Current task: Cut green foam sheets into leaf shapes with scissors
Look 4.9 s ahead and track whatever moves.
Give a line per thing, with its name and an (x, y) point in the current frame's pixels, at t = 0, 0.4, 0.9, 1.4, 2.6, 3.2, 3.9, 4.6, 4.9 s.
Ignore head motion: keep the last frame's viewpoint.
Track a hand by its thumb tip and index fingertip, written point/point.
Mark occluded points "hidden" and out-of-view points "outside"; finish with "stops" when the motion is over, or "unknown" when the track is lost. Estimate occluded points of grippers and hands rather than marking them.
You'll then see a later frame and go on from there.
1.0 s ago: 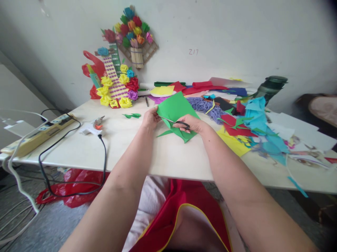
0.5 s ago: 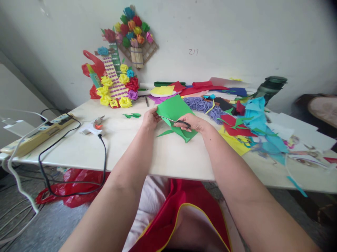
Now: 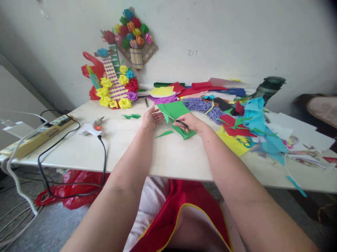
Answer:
large green foam sheet: (176, 112) (177, 111) (178, 111) (179, 112) (188, 114) stops
green foam leaf: (166, 118) (169, 117) (170, 117) (170, 117) (171, 117) (173, 116) (175, 116) (172, 114) (173, 112)
left hand: (155, 107)/(159, 109) (166, 115)/(166, 115) (167, 117)/(166, 116) (167, 117)/(166, 116) (169, 113)/(166, 114) (170, 113)/(168, 114) (172, 113)/(170, 114) (173, 117)/(170, 117) (174, 116)/(170, 117)
right hand: (172, 126)/(177, 127) (171, 125)/(177, 126) (174, 124)/(181, 125) (174, 123)/(180, 125) (186, 122)/(186, 120) (175, 119)/(175, 121) stops

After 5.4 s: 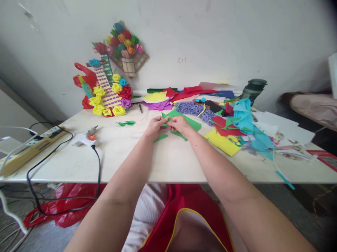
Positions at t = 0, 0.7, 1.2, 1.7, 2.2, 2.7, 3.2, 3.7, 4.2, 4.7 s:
green foam leaf: (165, 118) (166, 119) (167, 118) (167, 114) (152, 112) (136, 120) stops
green foam leaf: (161, 137) (161, 137) (161, 137) (161, 137) (161, 137) (161, 137) (159, 137) (166, 125) (165, 124) (166, 122)
left hand: (169, 119)/(165, 122) (164, 115)/(161, 119) (164, 115)/(162, 118) (169, 117)/(166, 121) (154, 114)/(152, 115) (141, 120)/(133, 118) (156, 118)/(156, 118) (167, 120)/(163, 124) stops
right hand: (166, 123)/(170, 127) (166, 124)/(171, 127) (168, 122)/(173, 125) (168, 121)/(171, 124) (166, 122)/(168, 126) (164, 128)/(165, 129) (164, 137)/(165, 136) (168, 125)/(168, 124) (168, 123)/(169, 125) (168, 123)/(169, 121)

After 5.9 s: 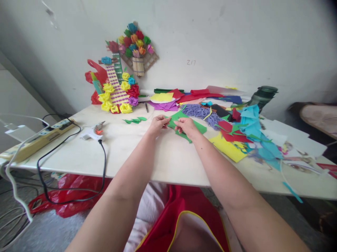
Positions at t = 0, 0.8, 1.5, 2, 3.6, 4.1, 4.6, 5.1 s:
green foam leaf: (172, 122) (171, 118) (150, 113) (140, 122) stops
left hand: (172, 118)/(166, 122) (174, 118)/(169, 123) (154, 114)/(152, 116) (157, 114)/(157, 118) (169, 122)/(164, 108) (158, 118)/(155, 114) (162, 119)/(159, 117) (163, 121)/(161, 120)
right hand: (173, 122)/(176, 126) (174, 121)/(176, 124) (175, 121)/(175, 124) (175, 120)/(175, 122) (169, 124)/(167, 123) (179, 123)/(177, 120) (178, 131)/(174, 127) (184, 125)/(181, 123)

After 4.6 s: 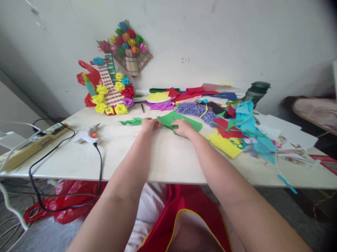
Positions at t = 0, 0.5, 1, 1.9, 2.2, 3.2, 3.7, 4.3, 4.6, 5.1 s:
large green foam sheet: (178, 120) (174, 122) (172, 122) (164, 111) (166, 111) (169, 114) (172, 113) (174, 113) (174, 112) (171, 112)
black-handled scissors: hidden (179, 126) (180, 125) (176, 120) (179, 125) (174, 125) (174, 126) stops
left hand: (159, 119)/(155, 117) (159, 121)/(157, 120) (162, 122)/(161, 120) (156, 116)/(155, 114) (156, 115)/(155, 115) (156, 117)/(155, 115) (159, 117)/(157, 115) stops
right hand: (175, 130)/(170, 126) (180, 124)/(178, 122) (185, 130)/(182, 124) (169, 121)/(174, 124) (174, 125)/(176, 129) (167, 127)/(176, 129) (167, 123)/(170, 129) (165, 123)/(168, 129) (165, 122)/(167, 128) (164, 120)/(166, 127)

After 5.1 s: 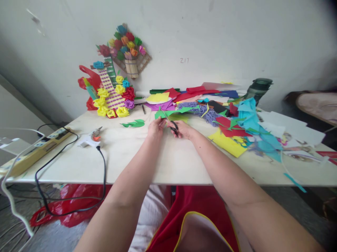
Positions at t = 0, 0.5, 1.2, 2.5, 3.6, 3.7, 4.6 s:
black-handled scissors: (173, 125) (172, 126) (172, 126) (172, 125) (166, 126) (166, 125) (175, 125)
right hand: (166, 121)/(168, 128) (164, 123)/(168, 129) (164, 126)/(170, 130) (166, 124)/(170, 129) (162, 130)/(166, 125) (162, 129)/(165, 124) (169, 124)/(173, 129)

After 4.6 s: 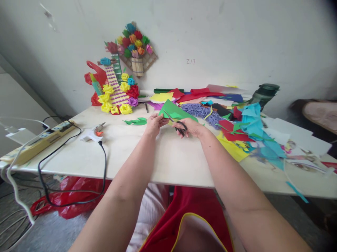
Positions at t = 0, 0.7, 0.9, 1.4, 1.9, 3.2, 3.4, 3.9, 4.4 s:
large green foam sheet: (175, 112) (179, 116) (181, 115) (178, 111) (179, 110) (184, 110) (183, 109) (180, 110) (179, 111)
black-handled scissors: (178, 125) (181, 129) (184, 128) (181, 125) stops
left hand: (165, 114)/(163, 116) (169, 117)/(167, 120) (170, 118)/(168, 120) (169, 117)/(170, 119) (169, 115)/(168, 118) (169, 120)/(168, 123) stops
right hand: (171, 124)/(175, 129) (173, 130)/(180, 135) (177, 128)/(178, 133) (174, 126)/(178, 130) (173, 124)/(179, 128) (175, 126)/(177, 131) (175, 126)/(178, 130) (174, 126)/(182, 130) (174, 128)/(182, 130)

